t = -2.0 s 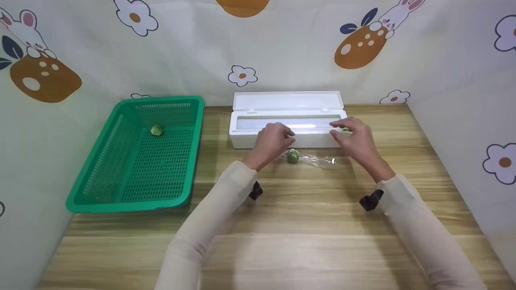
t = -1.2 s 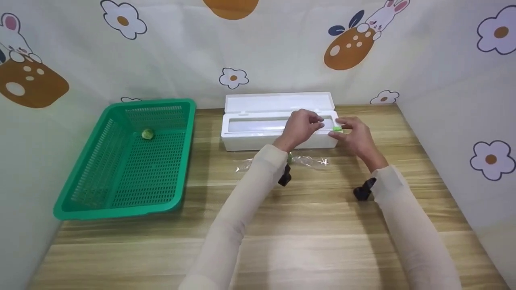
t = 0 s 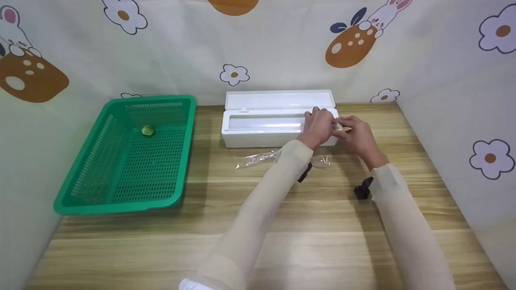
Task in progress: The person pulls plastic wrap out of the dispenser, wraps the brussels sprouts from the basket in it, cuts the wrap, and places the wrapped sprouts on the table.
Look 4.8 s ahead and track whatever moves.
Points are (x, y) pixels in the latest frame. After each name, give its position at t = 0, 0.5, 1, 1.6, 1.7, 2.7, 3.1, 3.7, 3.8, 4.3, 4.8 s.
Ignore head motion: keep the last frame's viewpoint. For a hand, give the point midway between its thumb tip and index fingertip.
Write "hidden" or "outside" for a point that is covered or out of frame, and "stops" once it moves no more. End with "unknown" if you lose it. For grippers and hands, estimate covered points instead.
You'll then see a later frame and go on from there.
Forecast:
clear plastic wrap sheet: (269, 155) (269, 155) (269, 155) (269, 155) (269, 155) (284, 149) (284, 149) (290, 150) stops
green cutter slider: (336, 128) (334, 128) (303, 127) (234, 130) (228, 131) hidden hidden (230, 130) stops
left hand: (332, 129) (325, 133) (297, 130) (232, 131) (226, 131) (242, 133) (247, 135) (265, 145) (265, 148) (244, 149) (248, 147)
right hand: (331, 128) (330, 129) (332, 128) (332, 128) (333, 127) (323, 133) (323, 137) (324, 140) (325, 141) (329, 145) (328, 148)

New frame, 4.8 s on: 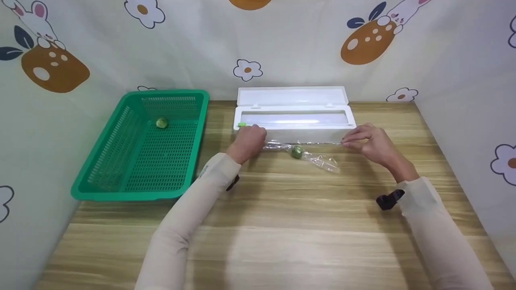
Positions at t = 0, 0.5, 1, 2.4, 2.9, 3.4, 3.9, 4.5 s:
brussels sprout: (297, 151) (297, 151) (297, 151) (297, 151) (297, 150) (297, 151) (298, 154) (294, 163)
clear plastic wrap sheet: (301, 150) (303, 153) (308, 154) (297, 150) (296, 150) (290, 150) (297, 155) (297, 168)
left hand: (258, 142) (268, 145) (276, 151) (292, 151) (290, 154) (291, 159) (293, 156) (291, 164)
right hand: (340, 146) (340, 153) (340, 161) (306, 143) (298, 154) (298, 156) (300, 162) (298, 170)

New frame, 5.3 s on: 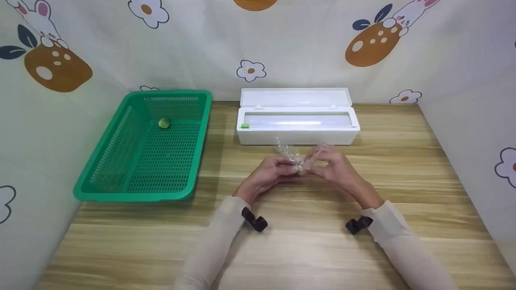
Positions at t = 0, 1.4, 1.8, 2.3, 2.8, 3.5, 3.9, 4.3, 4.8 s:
brussels sprout: (300, 168) (299, 175) (298, 173) (294, 170) (292, 170) stops
clear plastic wrap sheet: (299, 160) (297, 158) (298, 157) (292, 158) (292, 163) (288, 172) (288, 171) (291, 173) (291, 174)
left hand: (295, 170) (294, 174) (292, 173) (290, 170) (290, 168) (287, 167) (285, 165) (287, 164) (285, 169)
right hand: (301, 171) (294, 170) (296, 168) (289, 169) (294, 170) (292, 168) (286, 172) (289, 174) (288, 170)

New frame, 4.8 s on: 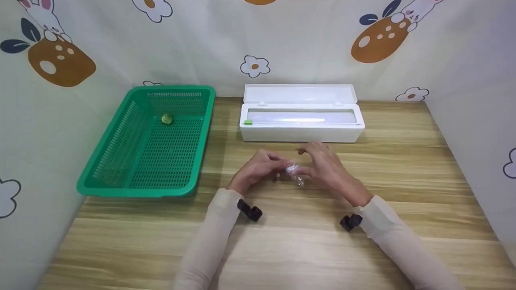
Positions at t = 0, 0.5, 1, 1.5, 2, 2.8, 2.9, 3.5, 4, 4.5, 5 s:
brussels sprout: (292, 168) (291, 167) (293, 170) (292, 171) (287, 158) (286, 154) (287, 154) (287, 165) (285, 159) stops
clear plastic wrap sheet: (294, 172) (294, 171) (293, 170) (292, 171) (287, 158) (286, 153) (287, 154) (287, 165) (285, 159) stops
left hand: (288, 166) (289, 168) (290, 171) (291, 172) (286, 158) (286, 154) (285, 154) (284, 163) (283, 159) stops
right hand: (291, 168) (288, 172) (292, 173) (292, 169) (291, 161) (286, 158) (287, 158) (284, 166) (283, 160) stops

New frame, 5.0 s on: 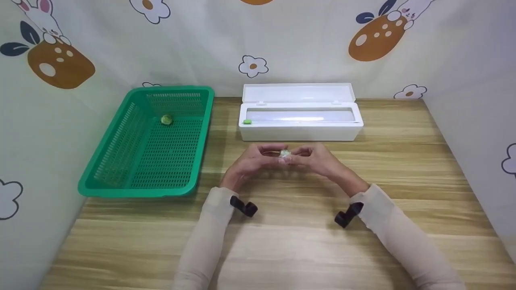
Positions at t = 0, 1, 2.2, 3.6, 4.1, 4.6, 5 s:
brussels sprout: (285, 156) (284, 151) (243, 153) (241, 157) stops
clear plastic wrap sheet: (285, 156) (284, 152) (243, 154) (241, 157) stops
left hand: (282, 155) (279, 151) (238, 153) (233, 152) (246, 137) (263, 120) (263, 118)
right hand: (283, 160) (283, 150) (243, 155) (250, 152) (287, 138) (323, 122) (336, 119)

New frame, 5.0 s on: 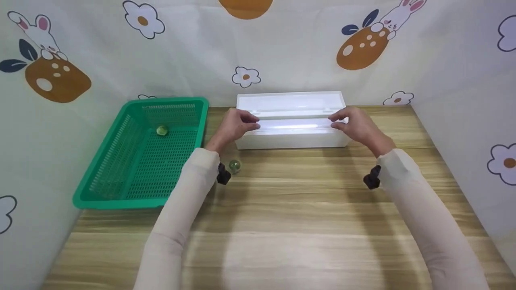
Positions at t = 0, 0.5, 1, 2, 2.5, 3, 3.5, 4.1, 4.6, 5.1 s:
clear plastic wrap sheet: (293, 126) (293, 126) (294, 128) (296, 122) (294, 120) (292, 118) (293, 113) (293, 107) (294, 99) (295, 90)
left hand: (256, 126) (253, 131) (252, 133) (251, 119) (249, 119) (244, 114) (242, 100) (238, 94) (235, 76) (232, 59)
right hand: (328, 125) (335, 129) (336, 130) (337, 120) (335, 118) (335, 114) (338, 107) (345, 94) (350, 75) (357, 57)

